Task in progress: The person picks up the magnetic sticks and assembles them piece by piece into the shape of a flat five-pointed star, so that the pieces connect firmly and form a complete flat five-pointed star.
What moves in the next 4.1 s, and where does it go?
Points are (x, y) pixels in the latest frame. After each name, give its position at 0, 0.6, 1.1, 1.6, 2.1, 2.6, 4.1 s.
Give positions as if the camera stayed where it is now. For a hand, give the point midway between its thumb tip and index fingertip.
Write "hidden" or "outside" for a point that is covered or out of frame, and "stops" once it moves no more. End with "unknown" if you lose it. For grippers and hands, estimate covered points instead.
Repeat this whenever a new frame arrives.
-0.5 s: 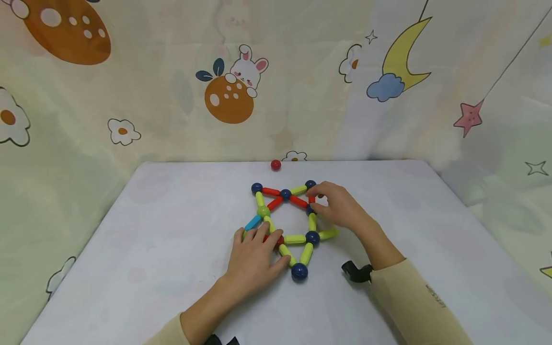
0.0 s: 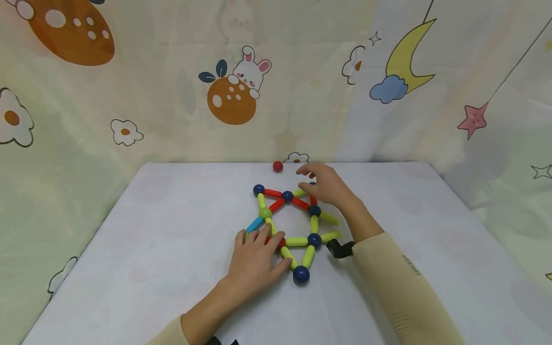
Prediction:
red magnetic ball: (278, 167) (278, 167) (279, 167) (279, 170) (281, 167) (294, 168) (346, 210)
right hand: (300, 181) (282, 163) (277, 167) (278, 173) (279, 167) (291, 169) (345, 210)

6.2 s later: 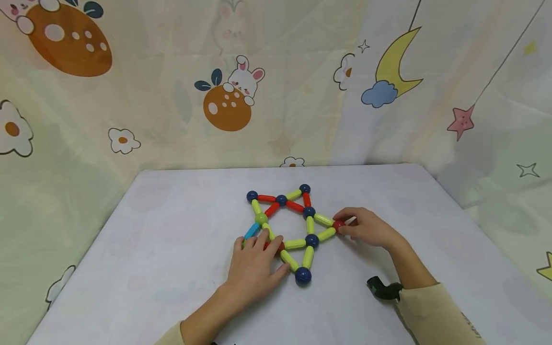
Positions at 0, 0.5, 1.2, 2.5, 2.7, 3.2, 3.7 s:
red magnetic ball: (339, 226) (337, 217) (331, 200) (328, 203) hidden hidden hidden
left hand: (288, 254) (289, 255) (301, 267) (277, 233) (283, 238) stops
right hand: (337, 227) (337, 218) (333, 199) (319, 203) (307, 206) (304, 212) (304, 212)

